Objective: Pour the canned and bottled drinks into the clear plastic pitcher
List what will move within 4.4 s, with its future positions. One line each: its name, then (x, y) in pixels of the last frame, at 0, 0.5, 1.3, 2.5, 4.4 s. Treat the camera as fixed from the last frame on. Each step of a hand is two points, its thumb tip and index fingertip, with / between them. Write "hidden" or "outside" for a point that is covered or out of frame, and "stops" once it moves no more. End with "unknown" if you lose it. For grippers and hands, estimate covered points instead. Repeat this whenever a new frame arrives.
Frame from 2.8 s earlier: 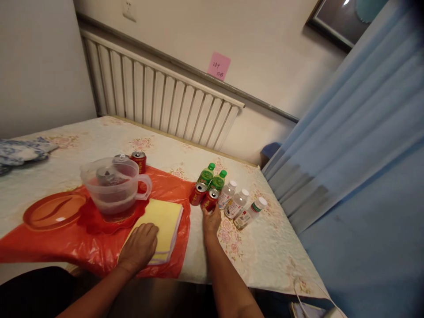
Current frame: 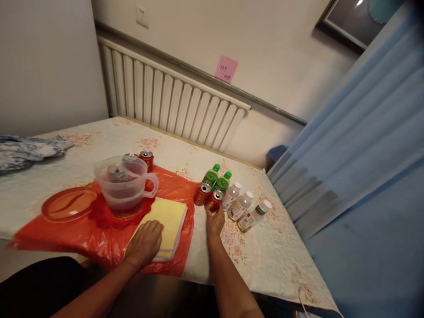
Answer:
red drink can: (147, 161) (147, 161) (147, 161) (147, 161) (137, 158)
left hand: (158, 232)/(162, 233) (158, 232)/(162, 234) (158, 232)/(162, 234) (157, 232)/(161, 233) (151, 242)/(160, 236)
right hand: (210, 209)/(217, 204) (210, 209)/(217, 204) (210, 209)/(217, 204) (210, 210)/(216, 206) (140, 161)/(145, 153)

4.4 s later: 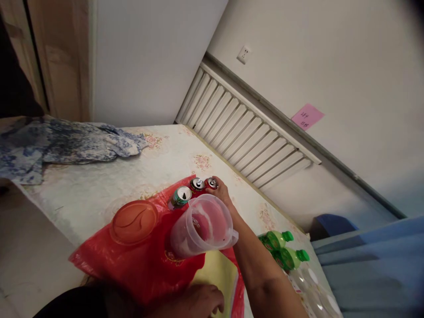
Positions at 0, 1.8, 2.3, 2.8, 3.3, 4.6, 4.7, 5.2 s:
clear plastic pitcher: (201, 227) (199, 228) (228, 220) (281, 265) outside (268, 313) (267, 312) (265, 310)
red drink can: (210, 185) outside (222, 316) (218, 283) (215, 260) (209, 257) stops
left hand: outside outside/(226, 302) outside/(228, 288) (211, 302)/(226, 258) (209, 276)/(219, 244) (205, 269)/(213, 239) stops
right hand: (206, 187)/(211, 177) (235, 231)/(230, 248) (279, 217)/(284, 239) (336, 255)/(349, 287) (331, 306)/(325, 313) unknown

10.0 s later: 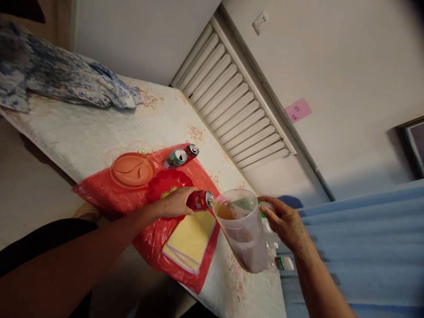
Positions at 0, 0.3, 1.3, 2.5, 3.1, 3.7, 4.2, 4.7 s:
clear plastic pitcher: (242, 230) (242, 230) (241, 231) (237, 197) (201, 176) (197, 180) stops
red drink can: (199, 201) (199, 201) (200, 202) (201, 209) (203, 234) (207, 232) (215, 227) (220, 233)
left hand: (192, 212)/(201, 197) (192, 211)/(201, 196) (193, 212)/(200, 198) (190, 225)/(204, 203) (186, 252)/(205, 228) (194, 248)/(210, 226) (207, 239)/(217, 219) (210, 243)/(219, 220)
right hand: (259, 206)/(256, 203) (259, 206)/(256, 203) (258, 208)/(255, 204) (270, 191)/(269, 202) (233, 177)/(231, 188) (234, 197)/(230, 194) (213, 239)/(222, 223) (217, 238)/(224, 229)

